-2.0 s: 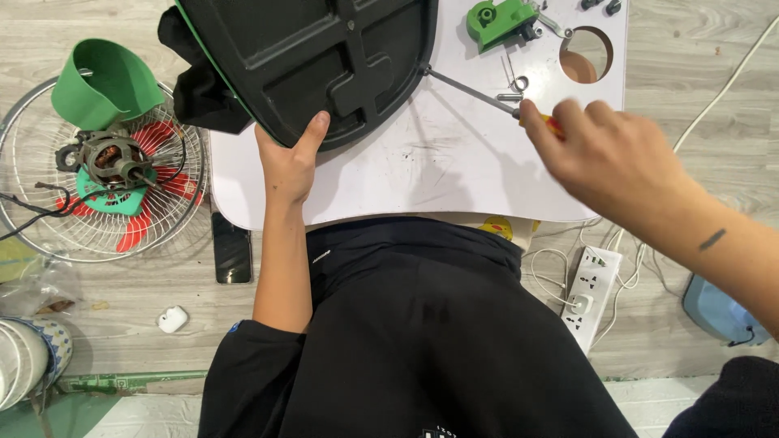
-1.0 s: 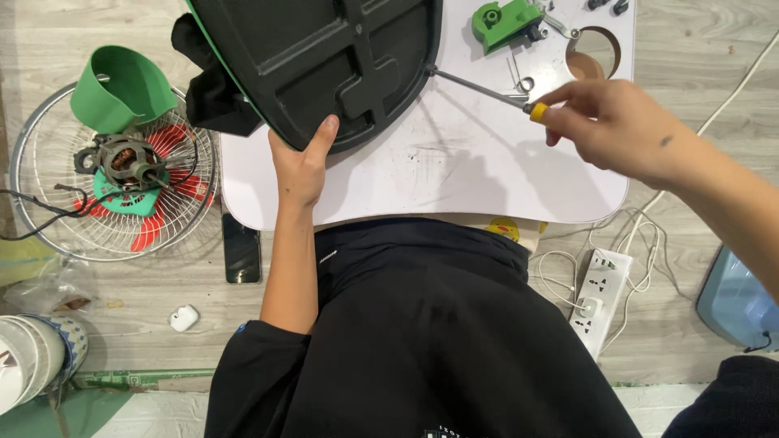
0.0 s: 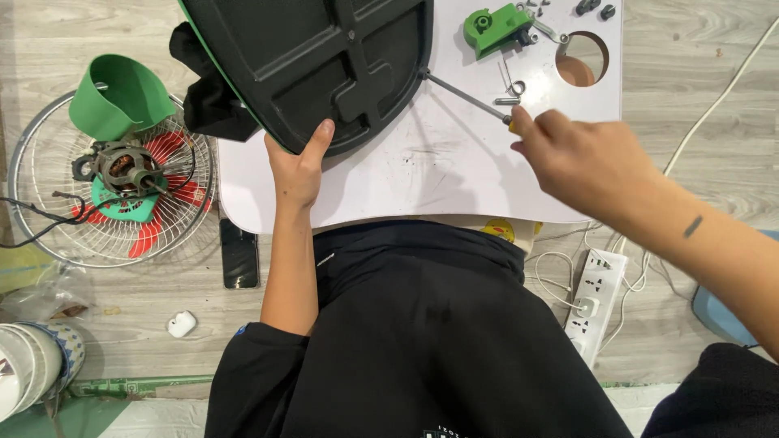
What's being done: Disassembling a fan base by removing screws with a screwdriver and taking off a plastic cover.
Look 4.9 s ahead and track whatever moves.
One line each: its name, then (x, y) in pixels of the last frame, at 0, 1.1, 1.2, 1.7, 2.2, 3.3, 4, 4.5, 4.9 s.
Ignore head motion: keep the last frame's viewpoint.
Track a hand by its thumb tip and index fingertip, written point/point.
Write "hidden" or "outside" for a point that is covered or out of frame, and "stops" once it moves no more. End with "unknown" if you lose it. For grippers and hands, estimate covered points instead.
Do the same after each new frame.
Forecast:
red and yellow screwdriver: (511, 120) (518, 99) (513, 99) (518, 95) (516, 107) (522, 104) (525, 110) (515, 114) (519, 116)
right hand: (522, 144)/(520, 112) (545, 117)/(545, 94) (539, 102)/(539, 94) (535, 110)/(533, 99) (532, 122)/(545, 113) (539, 130)/(556, 97) (535, 125)/(542, 117) (525, 131)/(532, 111) (546, 141)/(533, 113)

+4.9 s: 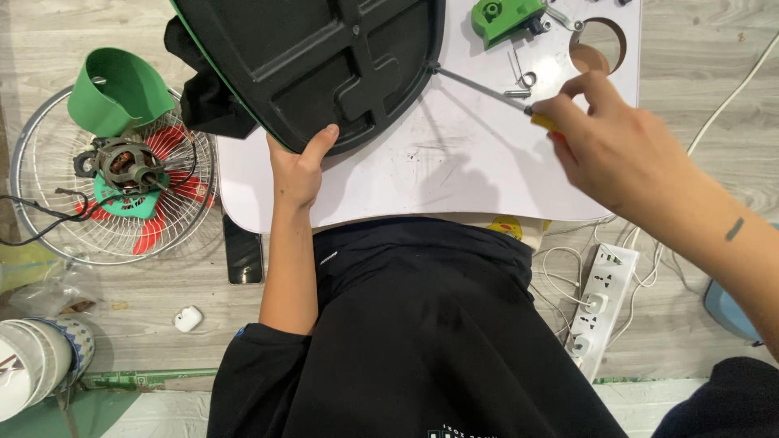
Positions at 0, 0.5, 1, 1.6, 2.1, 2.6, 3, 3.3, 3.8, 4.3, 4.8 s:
red and yellow screwdriver: (529, 112) (530, 112) (525, 115) (528, 112) (528, 116) (525, 109) (523, 109) (528, 101) (522, 108) (530, 101) (549, 107)
right hand: (558, 139)/(545, 108) (546, 118)/(540, 123) (563, 123)/(545, 110) (557, 136)/(552, 107) (540, 131)/(553, 126) (576, 130)/(535, 104) (540, 130)/(534, 102) (544, 115)/(535, 106) (545, 125)/(539, 95) (545, 104)/(545, 129) (573, 118)/(552, 117)

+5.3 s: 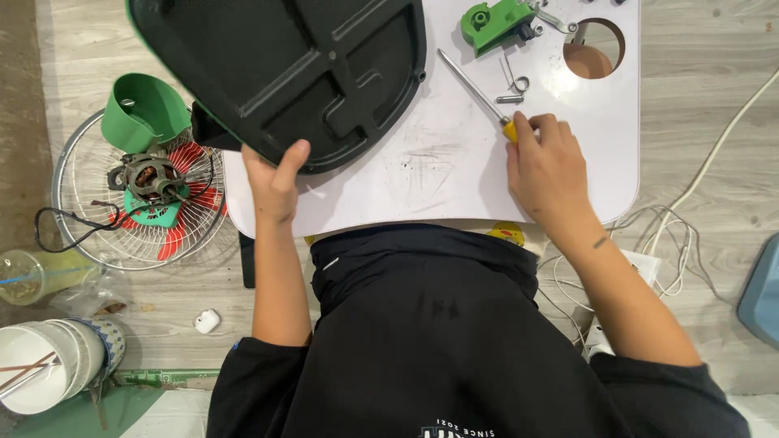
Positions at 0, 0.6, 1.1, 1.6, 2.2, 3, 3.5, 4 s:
black and green fan base: (290, 66) (272, 71) (281, 61) (292, 68) (291, 76) (298, 88) stops
black rubber foot with screw: (420, 77) (414, 70) (415, 29) (416, 19) (412, 20) hidden hidden hidden
black rubber foot with screw: hidden hidden hidden hidden (395, 161) (359, 155) stops
left hand: (306, 145)/(275, 115) (263, 128)/(229, 104) (292, 127)/(268, 123) (331, 145)/(307, 122) (338, 170)/(278, 141) (362, 172)/(327, 140) (361, 167)/(335, 144) (365, 172)/(334, 143)
right hand: (509, 145)/(516, 115) (409, 75)/(413, 64) outside/(610, 4) outside (396, 158)/(388, 152) (367, 156)/(361, 151) (363, 157)/(357, 152) (363, 160)/(354, 153)

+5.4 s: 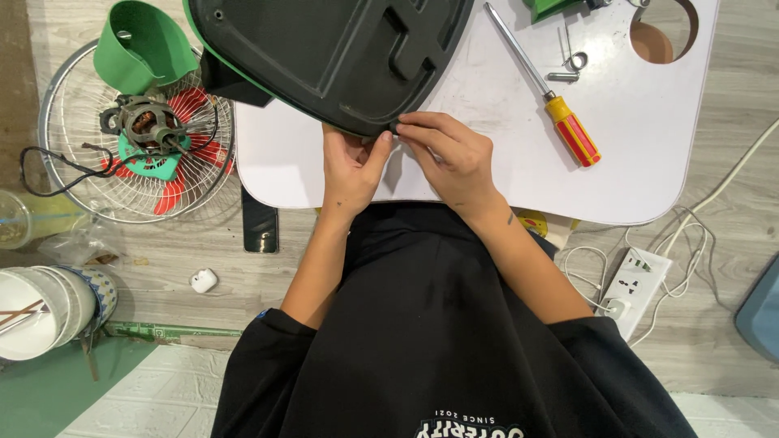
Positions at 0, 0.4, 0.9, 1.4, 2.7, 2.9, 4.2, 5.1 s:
red and yellow screwdriver: (548, 92) (548, 92) (548, 92) (548, 92) (548, 92) (548, 92) (517, 178) (520, 177)
right hand: (402, 129)/(395, 128) (400, 126)/(400, 123) (403, 127)/(400, 123) (402, 127)/(398, 124) (404, 127)/(399, 120) (407, 129)/(402, 122) (546, 201)/(553, 178) (592, 221)/(667, 201)

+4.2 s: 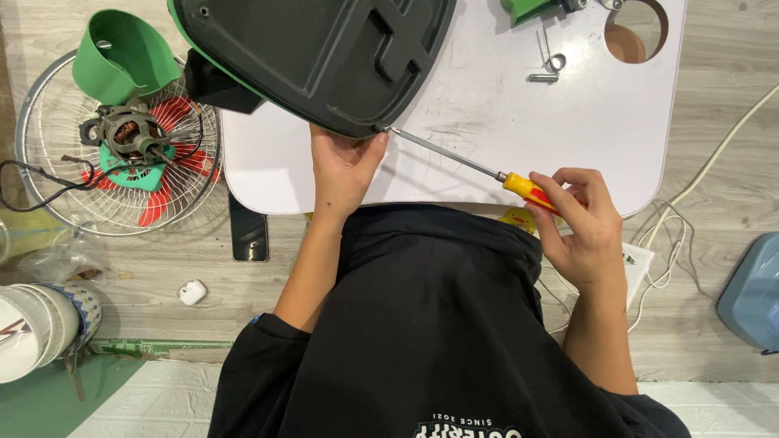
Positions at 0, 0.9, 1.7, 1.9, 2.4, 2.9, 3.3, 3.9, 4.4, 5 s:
red and yellow screwdriver: (499, 176) (501, 175) (498, 168) (503, 159) (500, 162) (500, 162) (495, 166) stops
left hand: (386, 137)/(346, 99) (382, 138)/(350, 108) (383, 140)/(352, 113) stops
right hand: (528, 198)/(533, 175) (571, 215)/(639, 192) (566, 200)/(653, 174) (572, 189)/(671, 152) (560, 181)/(652, 167) (558, 200)/(658, 167) (569, 194)/(659, 175) (548, 221)/(635, 177) (562, 196)/(645, 184) (552, 205)/(641, 177)

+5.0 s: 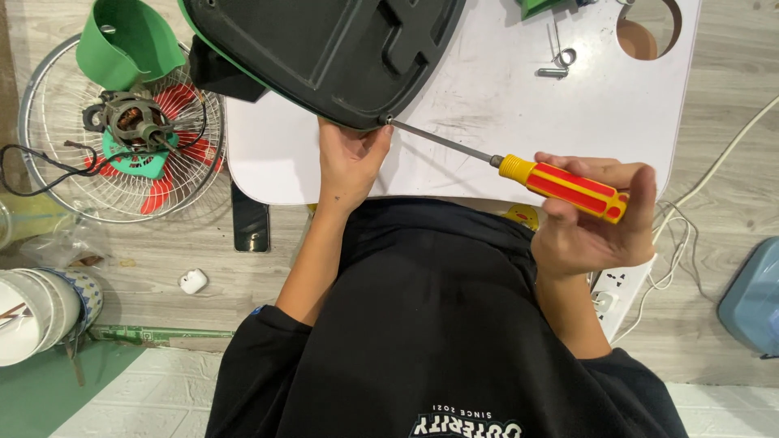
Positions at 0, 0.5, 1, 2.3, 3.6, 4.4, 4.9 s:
left hand: (388, 130)/(360, 106) (388, 130)/(360, 107) (388, 131)/(360, 107) (389, 131)/(361, 106) (389, 130)/(361, 108) (389, 131)/(361, 109) (380, 127)/(340, 89)
right hand: (563, 203)/(657, 175) (559, 197)/(666, 184) (540, 202)/(651, 182) (548, 199)/(662, 187) (551, 199)/(648, 186) (555, 202)/(649, 187) (526, 184)/(584, 172)

